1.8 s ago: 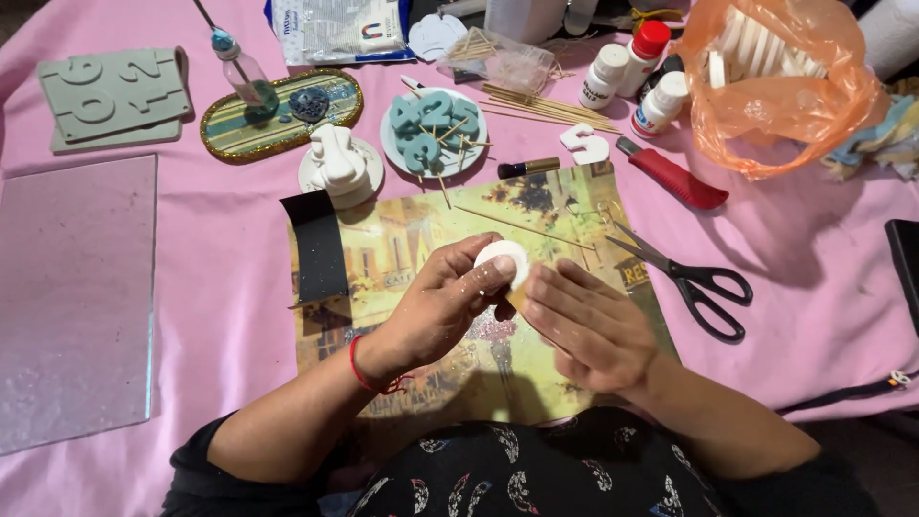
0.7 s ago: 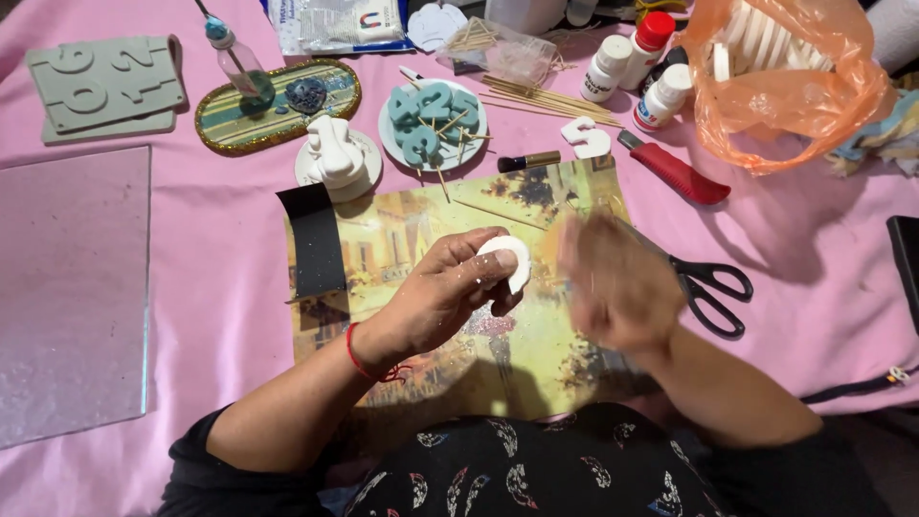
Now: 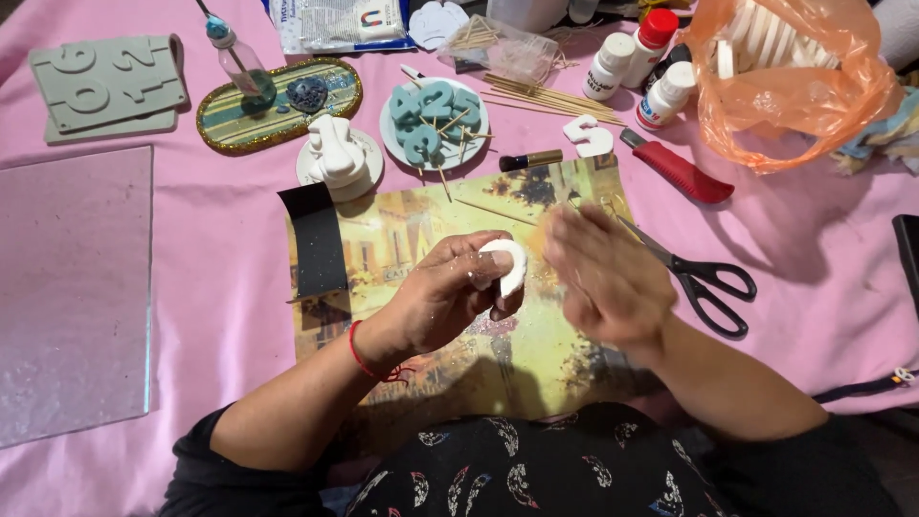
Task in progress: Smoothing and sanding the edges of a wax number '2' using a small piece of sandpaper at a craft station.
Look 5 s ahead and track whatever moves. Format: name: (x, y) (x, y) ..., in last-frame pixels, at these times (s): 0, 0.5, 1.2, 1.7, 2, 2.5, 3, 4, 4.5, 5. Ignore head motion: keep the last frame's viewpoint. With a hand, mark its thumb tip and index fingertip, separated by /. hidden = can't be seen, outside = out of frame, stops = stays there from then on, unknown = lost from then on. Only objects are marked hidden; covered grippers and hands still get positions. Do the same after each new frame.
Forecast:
white curved wax number piece: (508, 258) (509, 276) (533, 285) (525, 293) (527, 286) (529, 290) (527, 287) (521, 282) (515, 295) (520, 279)
small tan and black sandpaper piece: (547, 233) (538, 228) (534, 244) (525, 260) (533, 244) (525, 257) (514, 274) (512, 250) (510, 269) (530, 243)
left hand: (504, 255)/(502, 275) (521, 272)/(527, 265) (516, 286)/(531, 270) (510, 289)/(526, 274) (515, 291)/(529, 272) (514, 286)/(527, 269) (516, 278)/(527, 267) (504, 281)/(517, 269) stops
right hand: (567, 273)/(544, 245) (566, 264)/(553, 240) (563, 299)/(536, 258) (553, 295)/(523, 269) (561, 244)/(533, 251) (566, 263)/(524, 260) (559, 284)/(518, 284) (542, 271)/(509, 259) (549, 289)/(510, 281) (565, 259)/(523, 253)

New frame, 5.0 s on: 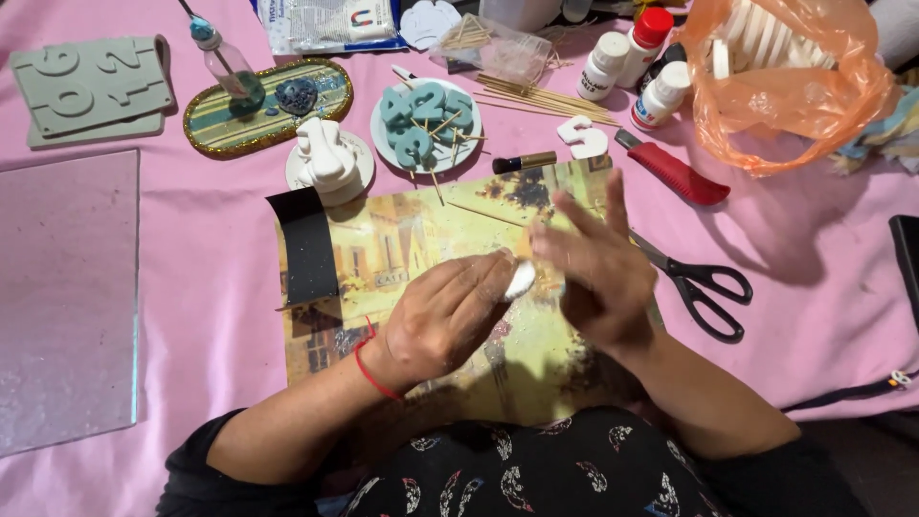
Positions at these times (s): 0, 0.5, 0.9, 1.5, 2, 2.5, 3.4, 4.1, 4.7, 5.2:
small tan and black sandpaper piece: (530, 241) (540, 233) (542, 232) (511, 267) (523, 257) (524, 237) (507, 261) (516, 261) (512, 258) (518, 246)
left hand: (501, 279)/(515, 266) (518, 293)/(517, 271) (526, 288)/(528, 274) (524, 285)/(521, 273) (517, 288)/(503, 288) (514, 288)/(506, 280) (504, 278)/(507, 269) (517, 275)/(515, 276) (512, 273)/(510, 275) (514, 280)/(514, 273)
right hand: (566, 258)/(522, 252) (570, 247)/(542, 251) (558, 300)/(534, 245) (541, 300)/(505, 283) (552, 293)/(517, 267) (552, 273)/(520, 249) (545, 269)/(505, 271) (537, 290)/(514, 285) (541, 292)/(506, 281) (553, 281)/(512, 263)

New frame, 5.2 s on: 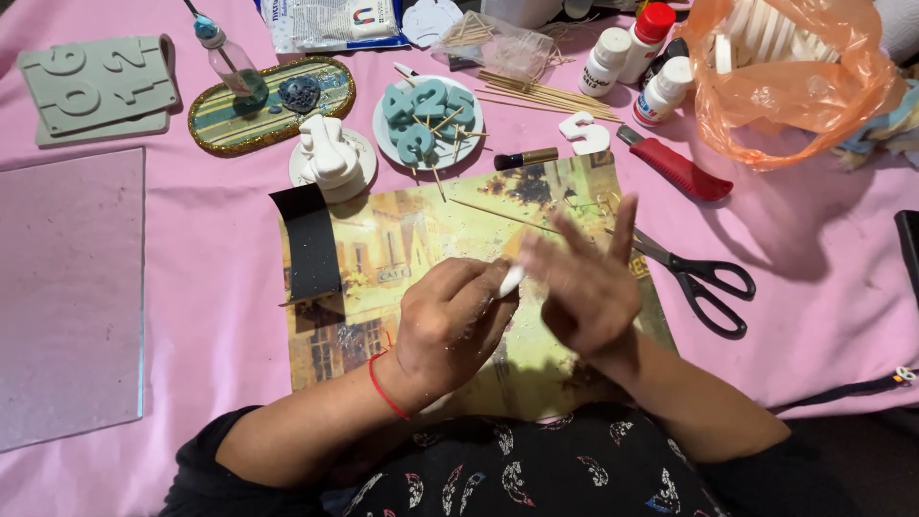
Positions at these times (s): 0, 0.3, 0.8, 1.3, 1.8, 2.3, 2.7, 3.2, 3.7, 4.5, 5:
white curved wax number piece: (511, 280) (505, 288) (507, 287) (509, 287) (504, 273) (500, 277) (498, 280) (498, 270) (499, 259) (485, 248) (492, 250)
small tan and black sandpaper piece: (515, 244) (505, 260) (504, 263) (515, 261) (529, 229) (516, 242) (509, 249) (503, 260) (533, 231) (522, 276) (535, 265)
left hand: (511, 278)/(511, 271) (508, 274)/(507, 276) (504, 277)/(506, 283) (515, 290)/(511, 282) (516, 283)/(512, 280) (517, 283)/(513, 283) (511, 279)/(513, 285) (507, 276)/(505, 294) (515, 277)/(506, 275) (505, 258)/(497, 256) (512, 265)/(503, 260)
right hand: (550, 278)/(510, 261) (534, 300)/(499, 278) (537, 287)/(500, 279) (564, 286)/(513, 260) (541, 255)/(522, 249) (552, 270)/(511, 262) (542, 286)/(499, 272) (532, 284)/(490, 283) (546, 260)/(524, 256) (546, 297)/(509, 292) (580, 288)/(544, 275)

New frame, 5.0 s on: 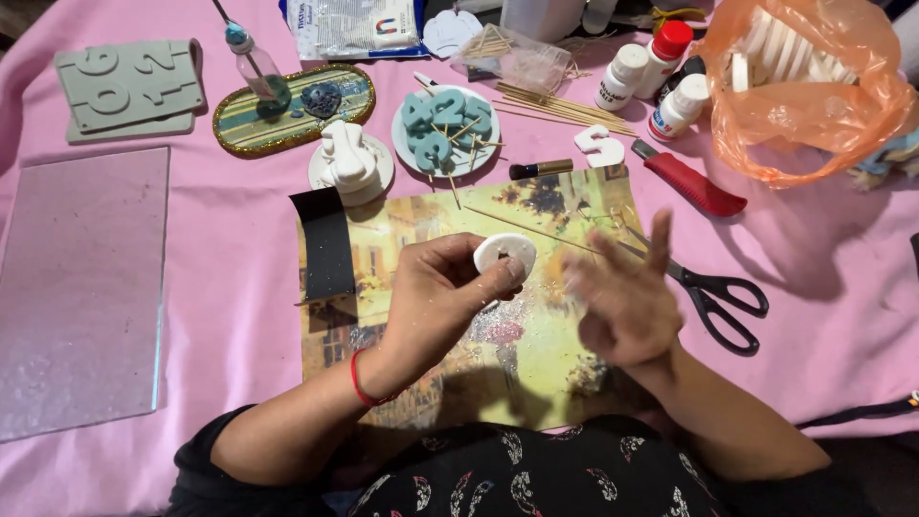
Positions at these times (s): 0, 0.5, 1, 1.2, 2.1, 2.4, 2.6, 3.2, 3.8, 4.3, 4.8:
white curved wax number piece: (504, 251) (513, 246) (504, 263) (503, 267) (516, 270) (508, 244) (515, 242) (499, 236) (499, 232) (508, 244) (508, 246)
small tan and black sandpaper piece: (546, 268) (559, 257) (537, 284) (538, 291) (556, 260) (554, 216) (548, 228) (567, 192) (566, 234) (560, 263) (549, 269)
left hand: (523, 267)/(515, 262) (521, 261)/(517, 240) (491, 226)/(498, 238) (457, 213)/(485, 225) (502, 287)/(499, 270) (500, 267)/(485, 251) (502, 270)/(493, 249) (502, 264)/(485, 245) (496, 260)/(485, 246) (507, 270)/(493, 267) (509, 275)/(495, 271)
right hand: (590, 292)/(554, 278) (522, 246)/(522, 253) (524, 241)/(520, 276) (529, 243)/(526, 279) (533, 237)/(519, 254) (546, 221)/(555, 195) (541, 224)/(551, 218) (610, 178)/(602, 178) (565, 232)/(596, 228) (560, 237)/(552, 256) (568, 238)/(542, 263)

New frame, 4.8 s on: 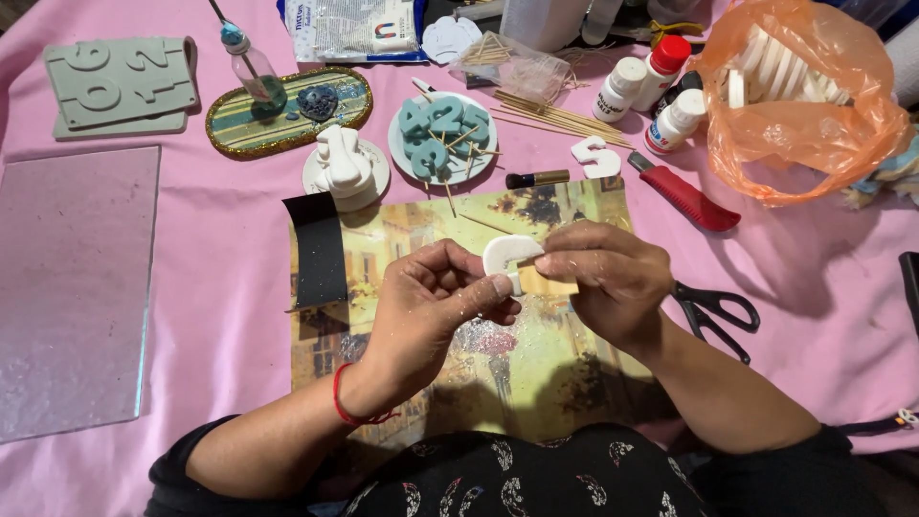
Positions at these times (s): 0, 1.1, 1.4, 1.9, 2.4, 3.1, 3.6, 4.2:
small tan and black sandpaper piece: (547, 277) (534, 303) (535, 300) (537, 294) (536, 294) (536, 302) (548, 312) (535, 267)
right hand: (566, 248)/(541, 271) (551, 285)/(539, 297) (556, 285)/(546, 295) (549, 283)/(546, 288) (549, 287)/(549, 289) (549, 292)/(546, 295) (549, 300)/(553, 305) (548, 278)/(541, 279)

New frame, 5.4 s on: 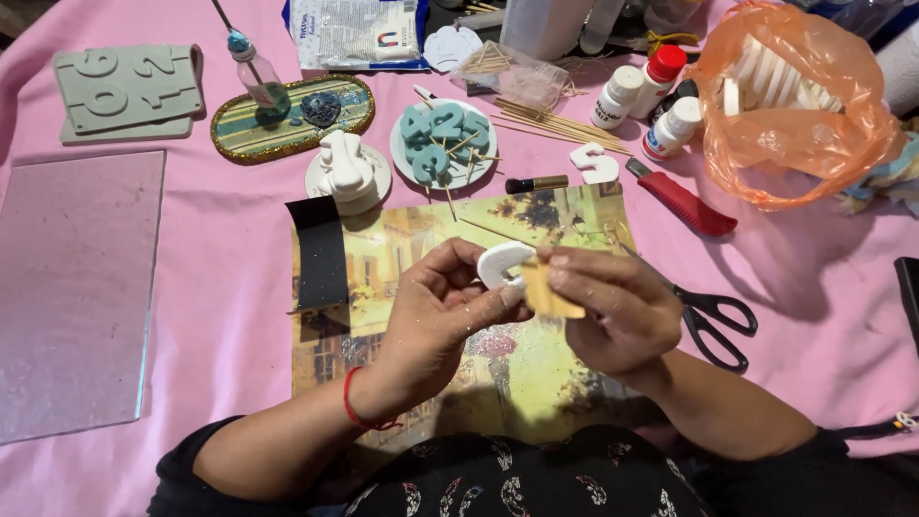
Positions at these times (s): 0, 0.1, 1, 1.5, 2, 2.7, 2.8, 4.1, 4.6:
white curved wax number piece: (501, 261) (503, 260) (513, 276) (512, 270) (515, 271) (516, 267) (517, 267) (511, 260) (510, 263)
small tan and black sandpaper piece: (546, 290) (543, 290) (559, 258) (557, 261) (557, 265) (551, 273) (555, 275) (547, 289) (548, 279)
right hand: (554, 280)/(544, 276) (550, 281)/(537, 277) (553, 242)/(548, 249) (567, 252)/(546, 249) (565, 250)/(542, 257) (558, 252)/(543, 267) (560, 252)/(549, 269) (554, 271)/(545, 274) (555, 272)/(550, 271)

